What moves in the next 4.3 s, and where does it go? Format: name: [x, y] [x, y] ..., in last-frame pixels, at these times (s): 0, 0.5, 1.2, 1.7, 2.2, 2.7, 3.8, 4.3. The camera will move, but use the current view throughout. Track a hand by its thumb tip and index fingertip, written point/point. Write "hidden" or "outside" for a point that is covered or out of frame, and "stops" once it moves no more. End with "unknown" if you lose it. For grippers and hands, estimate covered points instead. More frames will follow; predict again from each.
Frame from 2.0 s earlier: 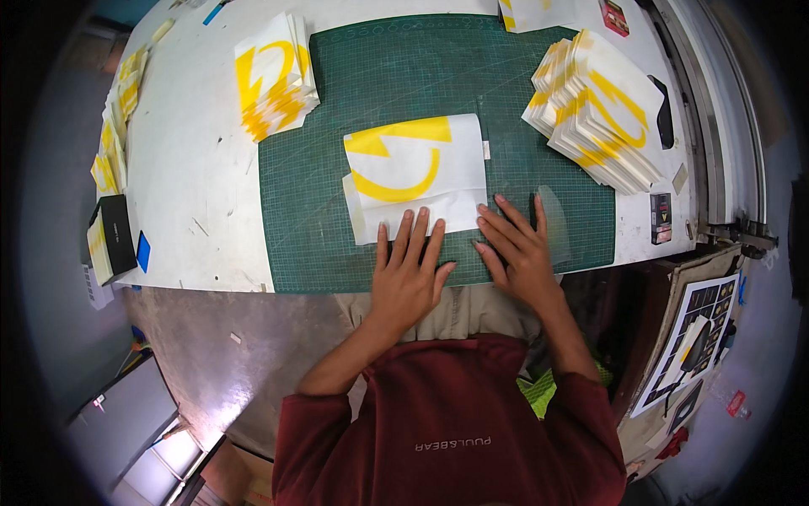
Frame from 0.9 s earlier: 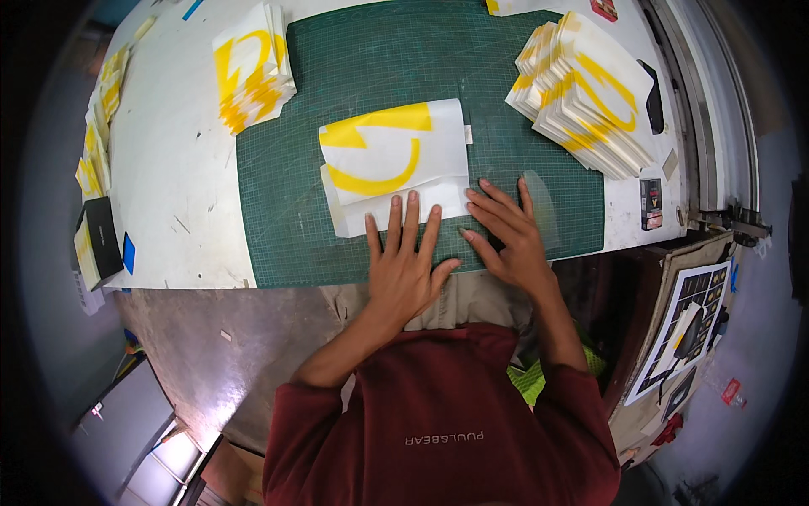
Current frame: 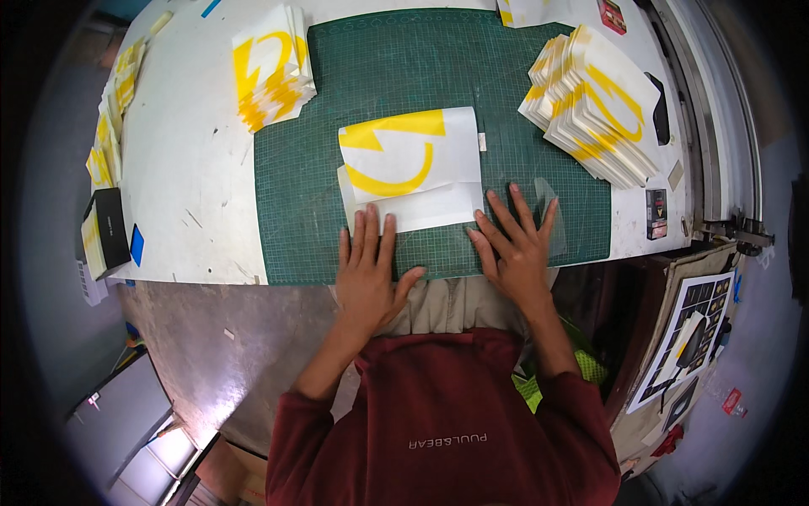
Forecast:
white paper bag with yellow print: [412, 170] [413, 171] [429, 186] [425, 181] [424, 184] [426, 180] [432, 211] [432, 210]
left hand: [422, 268]/[387, 214] [406, 259]/[382, 217] [426, 244]/[425, 212] [423, 244]/[418, 180] [405, 247]/[385, 140] [419, 237]/[405, 165] [419, 266]/[418, 241] [418, 270]/[416, 247]
right hand: [475, 237]/[478, 215] [445, 221]/[467, 210] [491, 123]/[485, 103] [446, 238]/[446, 167] [411, 182]/[422, 130] [454, 222]/[448, 175] [457, 261]/[451, 246] [458, 265]/[453, 249]

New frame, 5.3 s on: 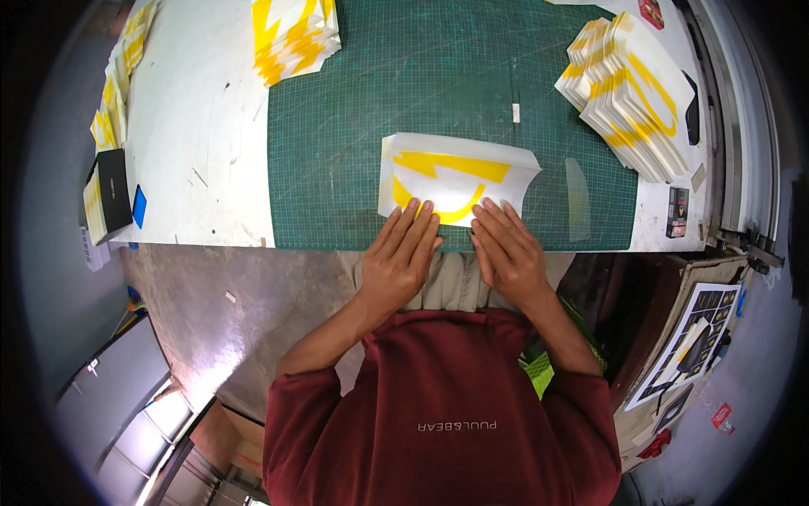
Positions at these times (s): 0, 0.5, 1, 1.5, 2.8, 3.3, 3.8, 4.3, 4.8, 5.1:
white paper bag with yellow print: [455, 181] [454, 180] [455, 179] [455, 181] [450, 181] [457, 181] [456, 184] [476, 176] stops
clear plastic creasing tool: [578, 199] [578, 199] [578, 199] [578, 199] [578, 199] [584, 202] [535, 187] [501, 154] [493, 244] [480, 254]
left hand: [436, 242]/[434, 217] [466, 256]/[455, 211] [464, 256]/[455, 211] [440, 243]/[427, 201] [454, 209]/[427, 142] [463, 218]/[419, 154] [467, 218]/[422, 157] [463, 209]/[441, 173] [455, 193]/[454, 148] [460, 198]/[463, 155]
right hand: [479, 239]/[475, 223] [481, 244]/[475, 223] [479, 246]/[475, 223] [448, 241]/[446, 210] [442, 168]/[453, 138] [580, 216]/[603, 221] [532, 212]/[541, 198] [519, 178]/[515, 161] [519, 269]/[506, 251] [495, 275]/[483, 259]

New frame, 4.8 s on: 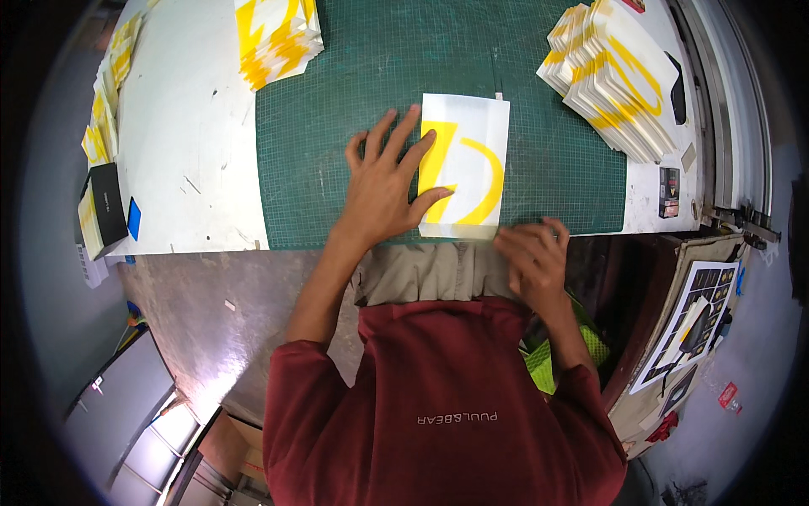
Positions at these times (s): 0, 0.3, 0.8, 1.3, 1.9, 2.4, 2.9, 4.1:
white paper bag with yellow print: [463, 166] [464, 164] [463, 155] [474, 181] outside [272, 7] [268, 10] [264, 13]
white paper bag with yellow print: [638, 62] [638, 62] [638, 62] [638, 62] [638, 62] [639, 60] [635, 64] [453, 190]
clear plastic creasing tool: [485, 233] [473, 243] [489, 196] [551, 193] stops
left hand: [444, 184]/[440, 140] [450, 189]/[450, 146] [455, 213]/[449, 142] [463, 263]/[467, 244] [241, 16]/[226, 18] [258, 52]/[244, 46] [274, 35]/[271, 38] [365, 158]/[392, 157]
right hand: [513, 256]/[499, 239] [490, 264]/[476, 248] [509, 209]/[507, 189] [498, 214]/[496, 209] [530, 212]/[538, 188] [641, 123]/[656, 99] [658, 134]/[662, 131] [551, 185]/[543, 191]

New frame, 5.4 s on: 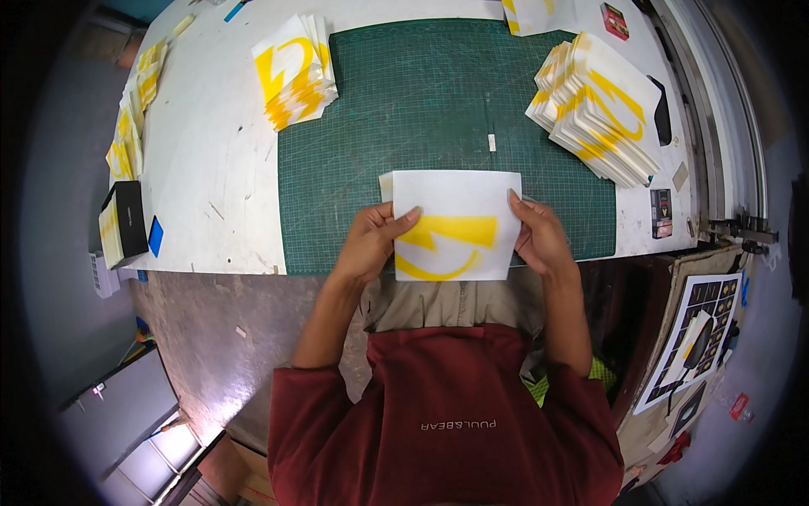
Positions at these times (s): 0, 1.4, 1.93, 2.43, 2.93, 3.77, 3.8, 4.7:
white paper bag with yellow print: [455, 225] [451, 174] [451, 182] [450, 183] [451, 182] [451, 187] stops
left hand: [416, 212]/[427, 210] [459, 248]/[460, 210] [468, 259]/[471, 220] [465, 260]/[471, 222] [466, 261]/[471, 222] [453, 261]/[430, 214] [459, 262]/[438, 214] [441, 242]/[450, 197]
right hand: [512, 198]/[490, 201] [500, 234]/[501, 212] [494, 252]/[497, 231] [491, 254]/[496, 233] [488, 256]/[489, 231] [495, 259]/[502, 235] [493, 258]/[500, 234] [477, 245]/[469, 177]

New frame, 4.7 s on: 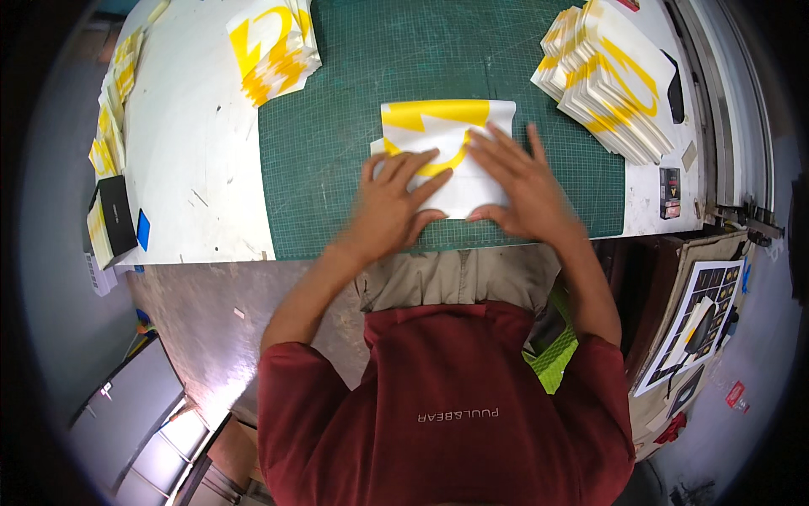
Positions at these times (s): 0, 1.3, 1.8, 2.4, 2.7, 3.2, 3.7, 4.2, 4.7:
white paper bag with yellow print: [445, 159] [447, 174] [444, 185] stops
left hand: [440, 218]/[449, 168] [411, 216]/[426, 197] [423, 242]/[431, 211] unknown
right hand: [478, 219]/[470, 147] [481, 216]/[472, 200] [466, 245]/[464, 224] [466, 245]/[464, 224] [465, 245]/[463, 226] [457, 245]/[468, 210] [461, 193]/[461, 163] [453, 150]/[456, 140] [533, 203]/[565, 180]

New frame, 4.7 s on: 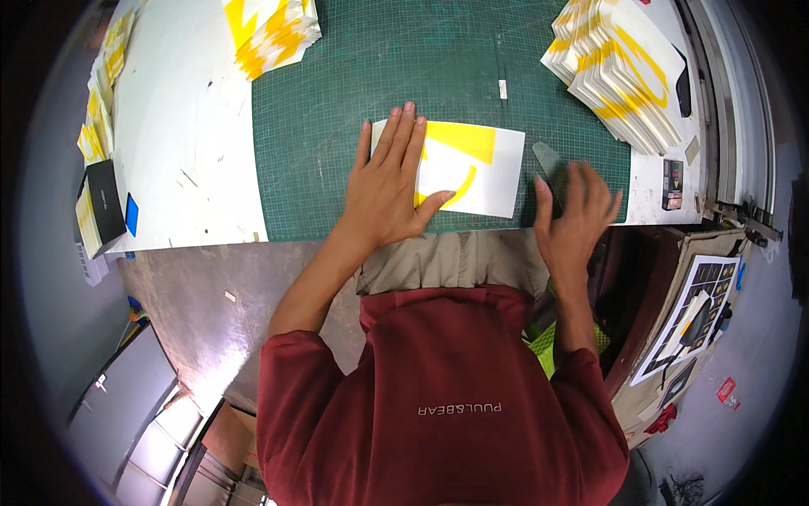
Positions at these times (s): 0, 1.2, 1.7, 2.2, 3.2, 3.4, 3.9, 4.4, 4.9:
white paper bag with yellow print: [446, 168] [470, 152] [468, 152] [468, 148] [469, 142] [470, 141] [467, 137] [437, 105] outside
clear plastic creasing tool: [552, 172] [502, 138] [489, 170] [504, 107] [481, 202] [477, 190] [569, 165] [574, 171] [574, 171]
left hand: [448, 190]/[417, 119] [443, 167]/[428, 139] [442, 173]/[445, 104] unknown
right hand: [537, 187]/[570, 165] [520, 162]/[517, 150] [517, 198]/[510, 179] [521, 116]/[519, 109] [501, 213]/[495, 205] [495, 197]/[492, 185] [555, 188]/[561, 176] [529, 179]/[532, 150] [547, 228]/[546, 204]

